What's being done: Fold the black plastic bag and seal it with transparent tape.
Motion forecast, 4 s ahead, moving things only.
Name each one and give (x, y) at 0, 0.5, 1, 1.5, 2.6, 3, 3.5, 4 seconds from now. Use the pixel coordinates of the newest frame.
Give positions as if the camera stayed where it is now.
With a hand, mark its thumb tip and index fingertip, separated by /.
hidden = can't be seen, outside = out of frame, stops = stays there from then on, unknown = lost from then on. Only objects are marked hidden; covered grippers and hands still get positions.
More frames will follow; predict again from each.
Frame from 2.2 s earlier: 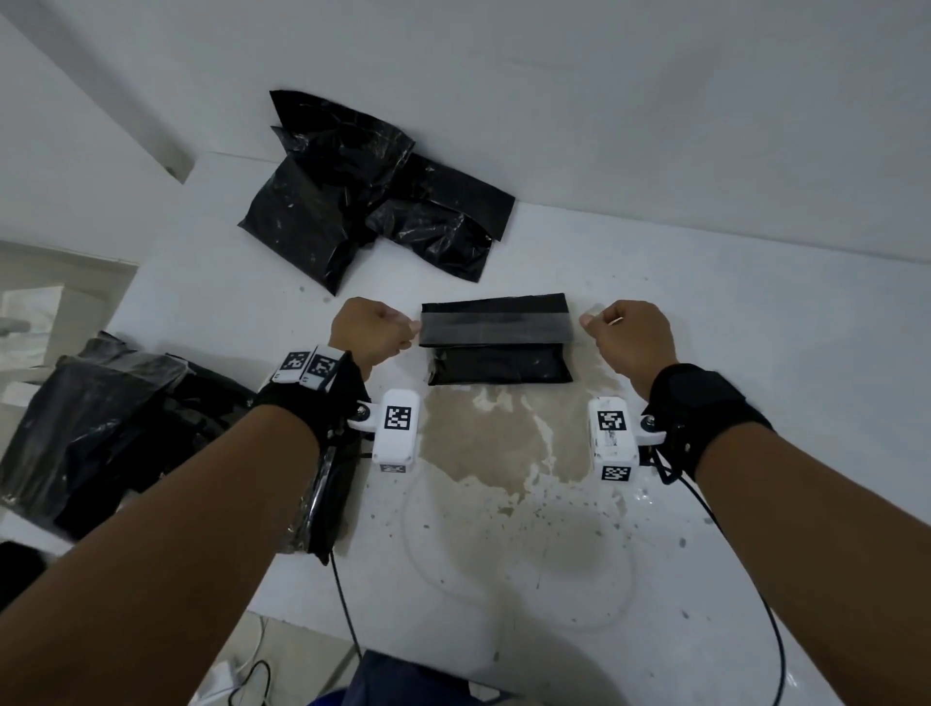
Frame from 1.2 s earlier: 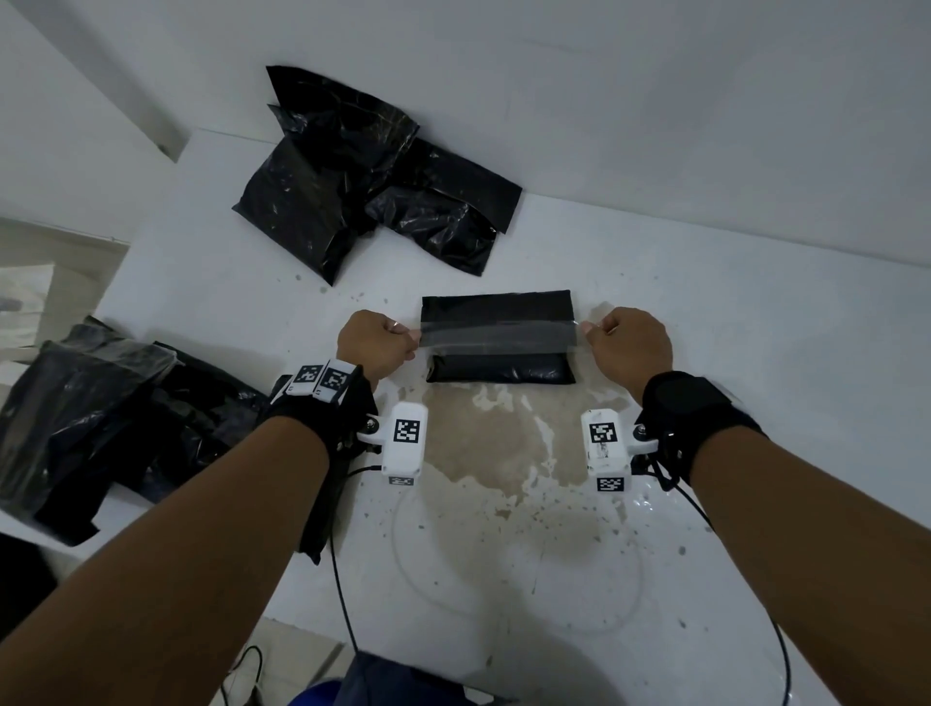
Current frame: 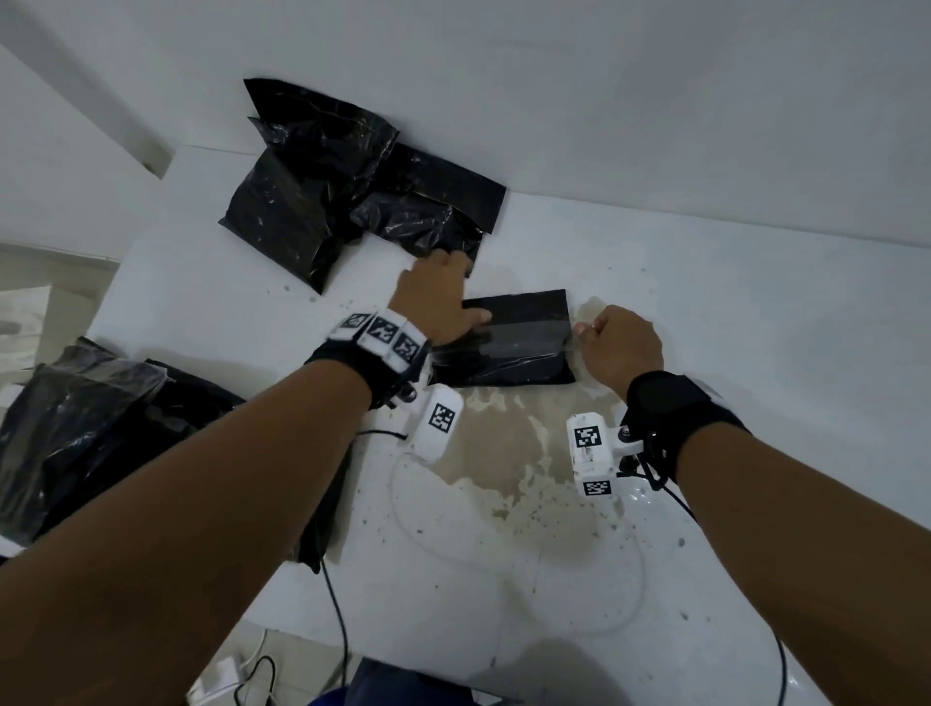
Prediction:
black plastic bag: (503, 339) (514, 345) (491, 347) (475, 347) (516, 262) (501, 271) (518, 273) (510, 289)
transparent tape strip: (505, 339) (517, 348) (500, 346) (486, 349) (508, 270) (496, 277) (512, 272) (509, 294)
left hand: (485, 313)/(464, 268) (510, 352)/(499, 319) (492, 353)/(499, 317) (476, 357)/(488, 318) (413, 263)/(407, 263) (418, 250)/(413, 248) (449, 249)/(466, 269) (465, 285)/(468, 306)
right hand: (586, 322)/(596, 335) (595, 322)/(604, 335) (564, 317)/(560, 327) (551, 351)/(532, 361) (557, 261)/(562, 276) (542, 271)/(539, 285) (569, 277)/(558, 277) (559, 296)/(551, 297)

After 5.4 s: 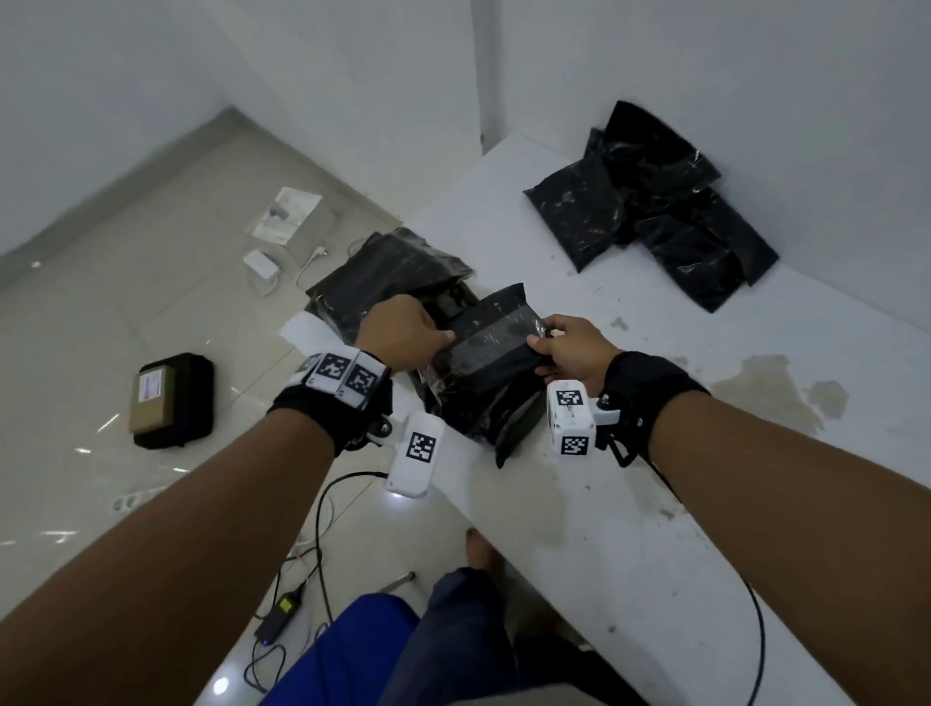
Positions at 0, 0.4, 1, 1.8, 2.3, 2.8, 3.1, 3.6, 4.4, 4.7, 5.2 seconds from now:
black plastic bag: (484, 341) (470, 338) (534, 316) stops
transparent tape strip: (487, 344) (478, 341) (489, 336) (505, 329) stops
black plastic bag: (707, 247) (707, 247) (707, 247) (692, 243) (801, 249) (833, 341) (744, 395) (712, 396) (701, 403) stops
left hand: (453, 330)/(432, 352) (465, 371)/(446, 368) (598, 238)/(586, 242) (642, 215)/(640, 211) (731, 234)/(730, 144) (796, 309)/(802, 296) (733, 349)/(731, 341) (662, 348)/(688, 335) (697, 312)/(645, 329) (683, 371)/(655, 365) (709, 397)/(680, 365)
right hand: (529, 338)/(527, 333) (500, 346)/(525, 331) (663, 271)/(685, 265) (769, 226)/(770, 242) (898, 187)/(871, 231) outside/(923, 285) (784, 400)/(782, 389) (788, 412)/(780, 393) (760, 394)/(792, 388) (753, 405)/(794, 391) (735, 413)/(759, 415)

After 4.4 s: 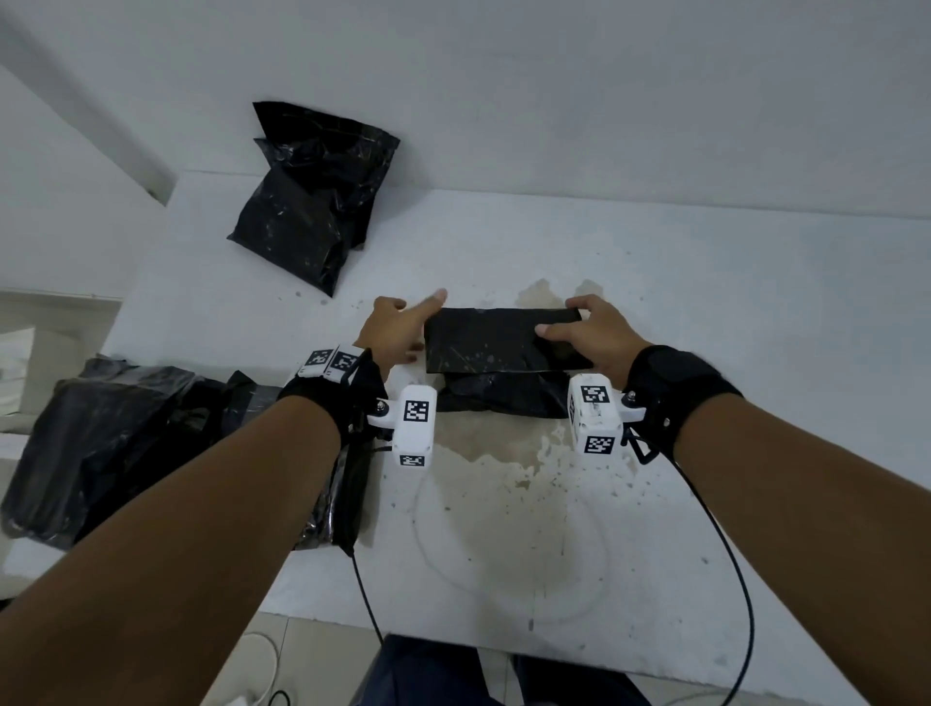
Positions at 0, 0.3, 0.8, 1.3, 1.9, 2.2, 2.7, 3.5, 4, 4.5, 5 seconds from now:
left hand: (445, 286)/(421, 317) (467, 346)/(445, 349) (494, 364)/(465, 337) (465, 328)/(441, 340) (458, 307)/(453, 302) (458, 297)/(447, 305) (453, 356)/(439, 358) (452, 306)/(445, 305) (453, 307)/(453, 297) (458, 333)/(449, 304) (467, 323)/(444, 331)
right hand: (537, 329)/(561, 304) (537, 341)/(565, 305) (524, 363)/(553, 339) (548, 339)/(569, 335) (569, 322)/(575, 322) (572, 307)/(579, 320) (557, 358)/(566, 369) (573, 315)/(584, 316) (564, 317)/(558, 327) (556, 335)/(557, 327) (561, 327)/(558, 324)

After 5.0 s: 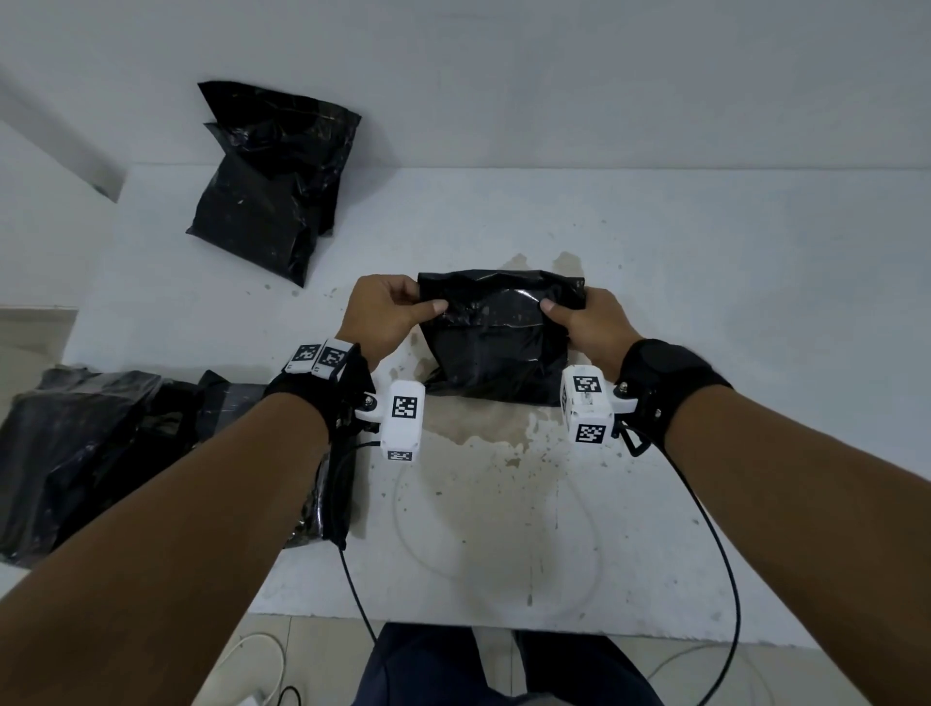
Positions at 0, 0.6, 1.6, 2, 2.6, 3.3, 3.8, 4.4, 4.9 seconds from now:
black plastic bag: (498, 335) (494, 334) (490, 334) (490, 336) (478, 338) (471, 342) (488, 334) stops
left hand: (446, 304)/(423, 314) (448, 303)/(439, 301) (431, 326)/(437, 310) (433, 327)/(438, 312) (442, 327)/(451, 295) (450, 328)/(431, 295) (434, 326)/(441, 294) (425, 328)/(435, 305) (430, 326)/(431, 312)
right hand: (542, 301)/(539, 299) (538, 309)/(536, 303) (548, 295)/(539, 292) (537, 278)/(543, 271) (456, 274)/(464, 262) (417, 283)/(424, 285) (540, 289)/(557, 293) (551, 289)/(565, 285) (685, 364)/(716, 348)

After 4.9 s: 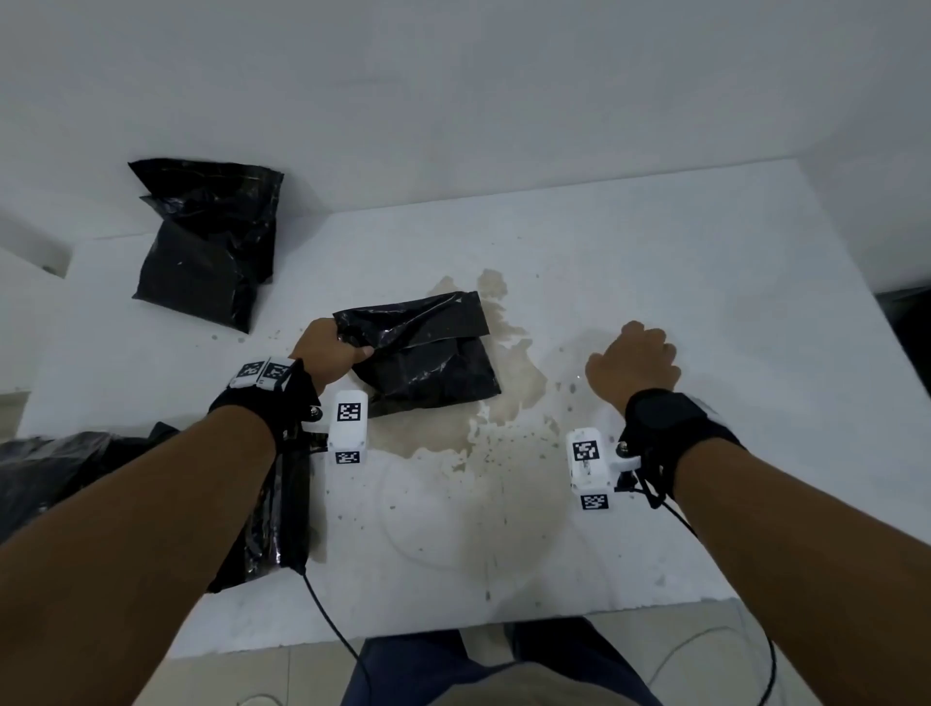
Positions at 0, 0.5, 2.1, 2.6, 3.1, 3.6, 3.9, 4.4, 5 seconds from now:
transparent tape strip: hidden hidden hidden hidden hidden (469, 270) (403, 274) (325, 288) (382, 260)
left hand: (369, 353)/(370, 340) (366, 359)/(365, 344) (365, 365)/(365, 351) (366, 364)/(365, 356) (370, 363)/(367, 352) (378, 359)/(376, 357) (369, 349)/(355, 371) (273, 160)/(367, 244) (318, 314)/(314, 330)
right hand: (602, 356)/(629, 338) (622, 374)/(651, 357) (637, 363)/(641, 374) (648, 359)/(641, 374) (687, 250)/(678, 255) (470, 207)/(481, 204) (395, 202)/(406, 197) (316, 173)/(338, 175) (443, 201)/(455, 198)

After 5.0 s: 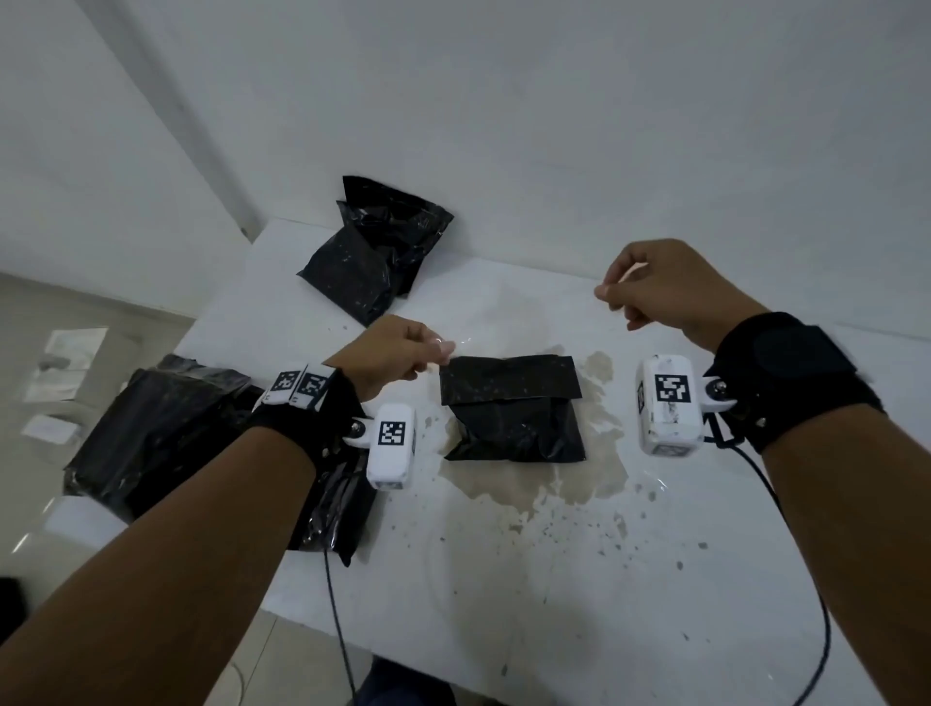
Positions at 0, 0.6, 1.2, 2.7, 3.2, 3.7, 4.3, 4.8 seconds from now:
black plastic bag: (512, 408) (512, 408) (512, 408) (512, 408) (512, 408) (512, 408) (537, 417) (539, 409)
transparent tape strip: (524, 320) (509, 382) (514, 381) (510, 394) (508, 403) (509, 399) (544, 405) (539, 409)
left hand: (452, 346)/(443, 358) (445, 380)/(441, 399) (450, 379)/(448, 396) (437, 393)/(439, 413) (438, 414)/(441, 430) (418, 384)/(410, 384) (558, 395)/(528, 375) (550, 397)/(540, 385)
right hand: (595, 290)/(607, 290) (583, 370)/(594, 379) (589, 357)/(595, 371) (579, 374)/(586, 388) (573, 383)/(583, 398) (580, 376)/(586, 390) (583, 385)/(587, 391) (588, 384)/(590, 387)

